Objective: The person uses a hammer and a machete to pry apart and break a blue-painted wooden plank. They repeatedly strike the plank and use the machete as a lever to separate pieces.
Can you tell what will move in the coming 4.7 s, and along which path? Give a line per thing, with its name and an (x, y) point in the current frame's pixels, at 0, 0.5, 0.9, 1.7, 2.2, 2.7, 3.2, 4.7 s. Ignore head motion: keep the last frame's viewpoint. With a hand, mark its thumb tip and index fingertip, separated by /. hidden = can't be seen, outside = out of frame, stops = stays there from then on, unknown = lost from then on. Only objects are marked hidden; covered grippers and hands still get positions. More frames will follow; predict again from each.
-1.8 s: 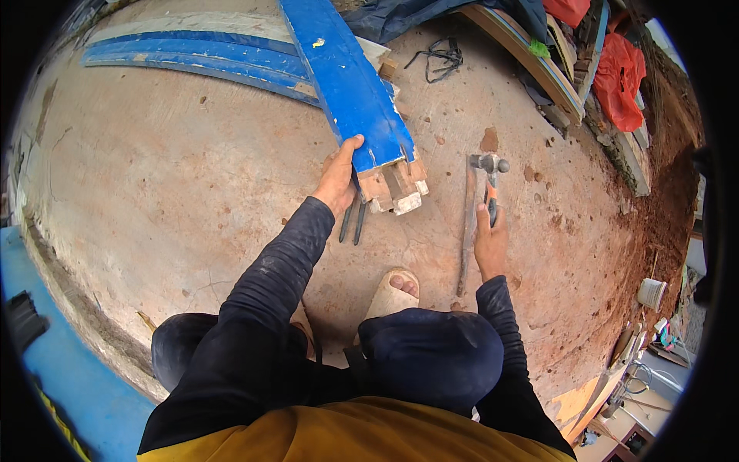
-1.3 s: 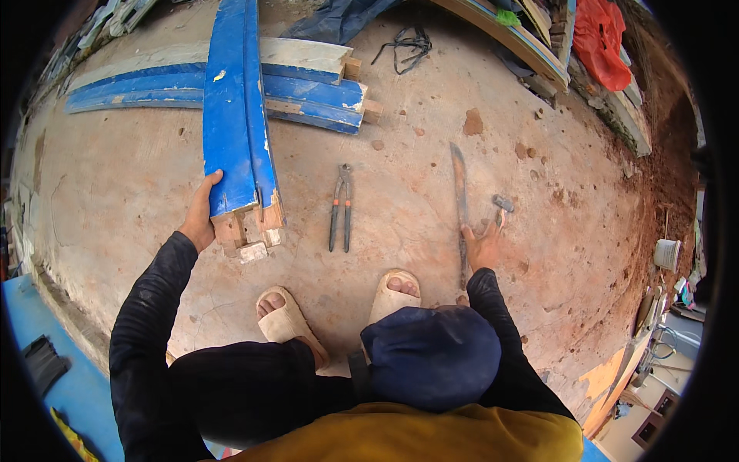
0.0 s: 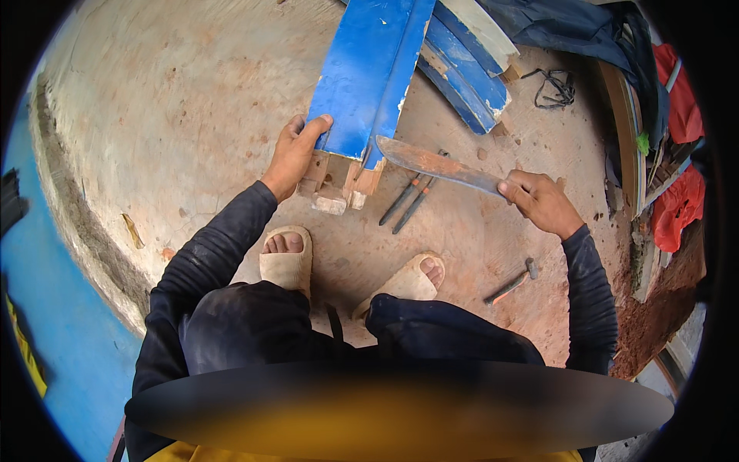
rusty machete: (456, 172) (495, 74) (457, 37) (435, 46) (455, 50) (451, 45) (401, 43) (401, 107)
left hand: (327, 117)/(327, 125) (323, 115)/(324, 125) (327, 113)/(328, 126) (333, 111)/(327, 119) (338, 115)/(326, 119) (352, 124)/(330, 120) (353, 122)/(336, 120) (342, 107)/(343, 112)
right hand: (500, 185)/(515, 201) (502, 66)/(487, 70) (468, 18)/(453, 29) (445, 20)/(433, 39) (454, 30)/(433, 62) (446, 37)/(434, 63) (387, 24)/(387, 55) outside/(421, 56)

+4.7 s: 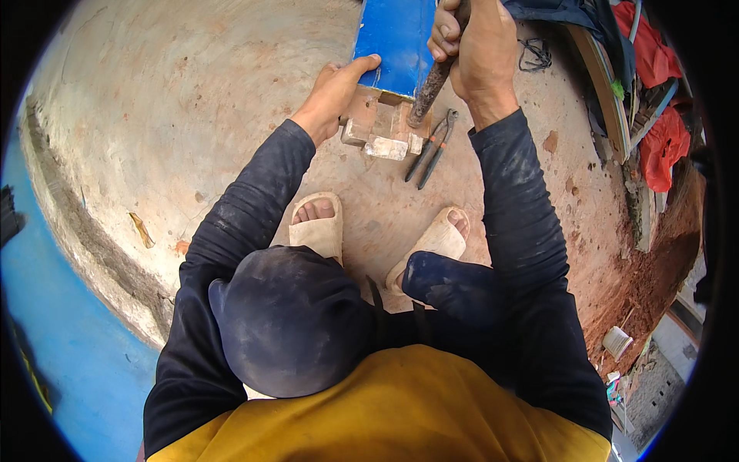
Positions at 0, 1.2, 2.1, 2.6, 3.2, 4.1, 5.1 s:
short blue-painted wooden plank: (395, 44) (402, 40) (406, 30) (415, 6) (418, 5) outside outside
rusty machete: (458, 23) outside (586, 25) (648, 86) (616, 119) (628, 125) (495, 210)
left hand: (376, 61)/(367, 74) (377, 49)/(372, 66) (379, 48)/(378, 65) (386, 50)/(383, 68) (391, 41)/(391, 59) outside/(378, 18) (328, 49)/(341, 66)

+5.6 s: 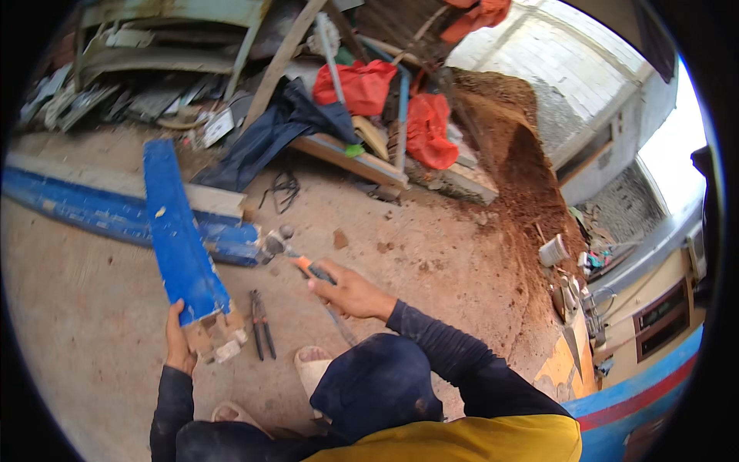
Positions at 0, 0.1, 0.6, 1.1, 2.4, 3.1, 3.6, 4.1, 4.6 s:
short blue-painted wooden plank: (179, 245) (181, 251) (179, 251) (179, 251) (180, 259) (181, 263) (183, 266) stops
ball-peen hammer with orange and black handle: (299, 260) (270, 276) (280, 240) (247, 300) (284, 201) (255, 319) (239, 324) (249, 324) (243, 333)
right hand: (312, 286)/(315, 281) (292, 304)/(296, 296) (278, 287)/(284, 284) (272, 301)/(282, 292) (297, 243)/(289, 239) (267, 321)/(276, 310) (257, 321)/(266, 300) (262, 316)/(280, 304) (257, 327)/(272, 310)

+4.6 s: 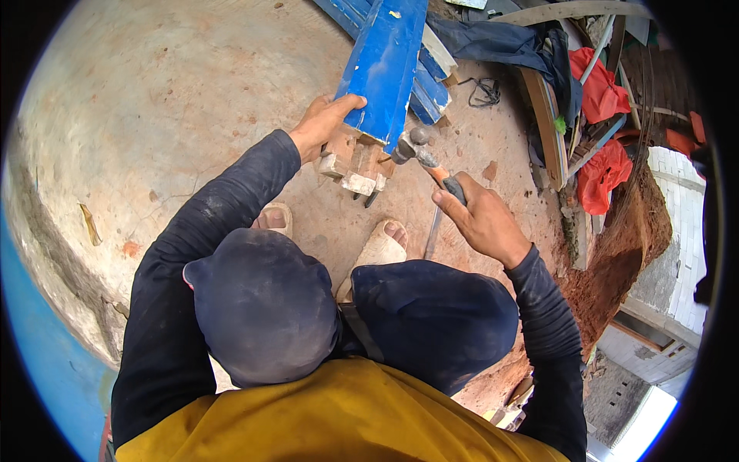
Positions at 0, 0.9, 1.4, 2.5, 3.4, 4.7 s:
ball-peen hammer with orange and black handle: (434, 170) (577, 156) (517, 178) (429, 189) (415, 183) (423, 183)
left hand: (363, 99)/(354, 106) (363, 101)/(357, 109) (366, 104)/(356, 112) (368, 104)/(359, 113) (369, 107)/(364, 117) (348, 117)/(343, 123)
right hand: (452, 179)/(461, 176) (525, 181)/(503, 178) (495, 197)/(485, 188) (442, 208)/(452, 197) (418, 204)/(432, 198) (421, 141)/(424, 139)

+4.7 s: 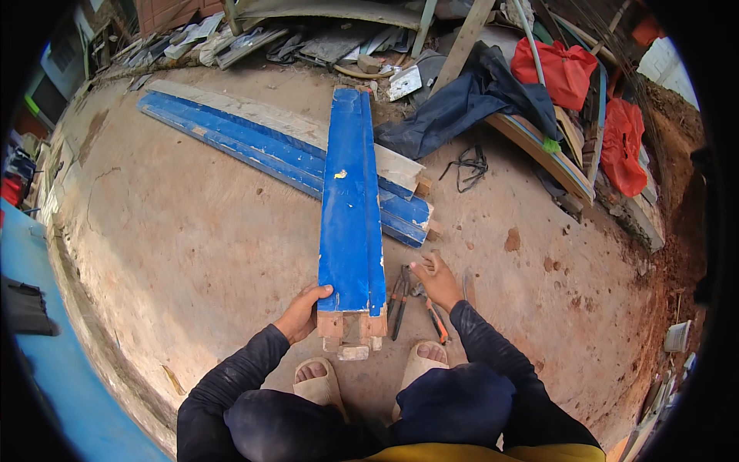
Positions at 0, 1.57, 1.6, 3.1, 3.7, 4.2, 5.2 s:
short blue-painted wooden plank: (351, 214) (288, 262) (287, 261) (331, 225) (334, 263) (339, 275) (334, 289)
rusty machete: (466, 291) (466, 291) (466, 291) (466, 291) (466, 291) (475, 323) (334, 242)
left hand: (330, 285)/(338, 284) (212, 326)/(229, 315) (212, 326)/(228, 315) (329, 292)/(325, 291) (322, 297)/(328, 303) (315, 297)/(337, 298) (321, 290)/(343, 287)
right hand: (415, 265)/(424, 256) (265, 290)/(281, 299) (272, 263)/(288, 268) (346, 257)/(362, 263) (478, 329)/(496, 324) (486, 340)/(486, 348) (307, 231)/(302, 231)

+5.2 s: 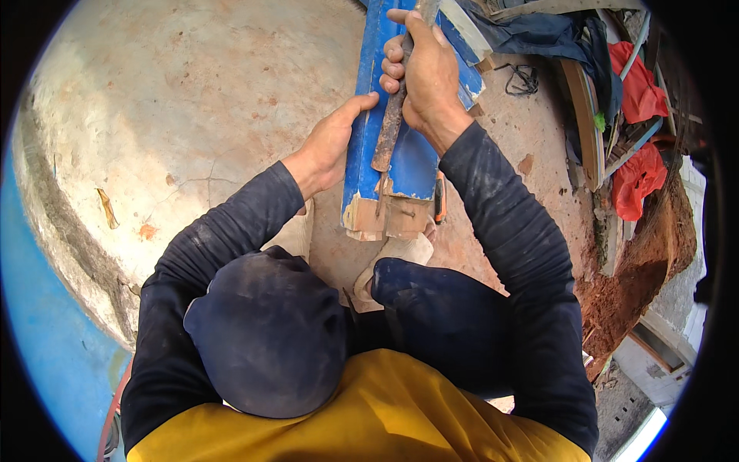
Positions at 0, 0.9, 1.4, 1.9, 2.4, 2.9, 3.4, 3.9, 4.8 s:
short blue-painted wooden plank: (387, 104) (391, 88) (387, 86) (404, 103) (407, 108) (422, 101) (429, 93) (413, 97) (398, 109)
rusty machete: (412, 52) (450, 76) (420, 72) (514, 62) (503, 251) (486, 266) (463, 251) (573, 240) (502, 161)
left hand: (374, 97)/(394, 107) (388, 100)/(396, 116) (389, 107)/(393, 119) (382, 100)/(385, 113) (401, 96)/(401, 112) (418, 88)/(414, 105) (419, 77)/(416, 94) (402, 85)/(399, 101) (381, 95)/(382, 115)
right hand: (416, 16)/(393, 18) (427, 60)/(421, 49) (403, 57)/(401, 48) (563, 23)/(520, 9) (507, 292)/(512, 313) (451, 308)/(448, 327) (402, 277)/(393, 288) (540, 267)/(525, 266) (513, 144)/(521, 137)

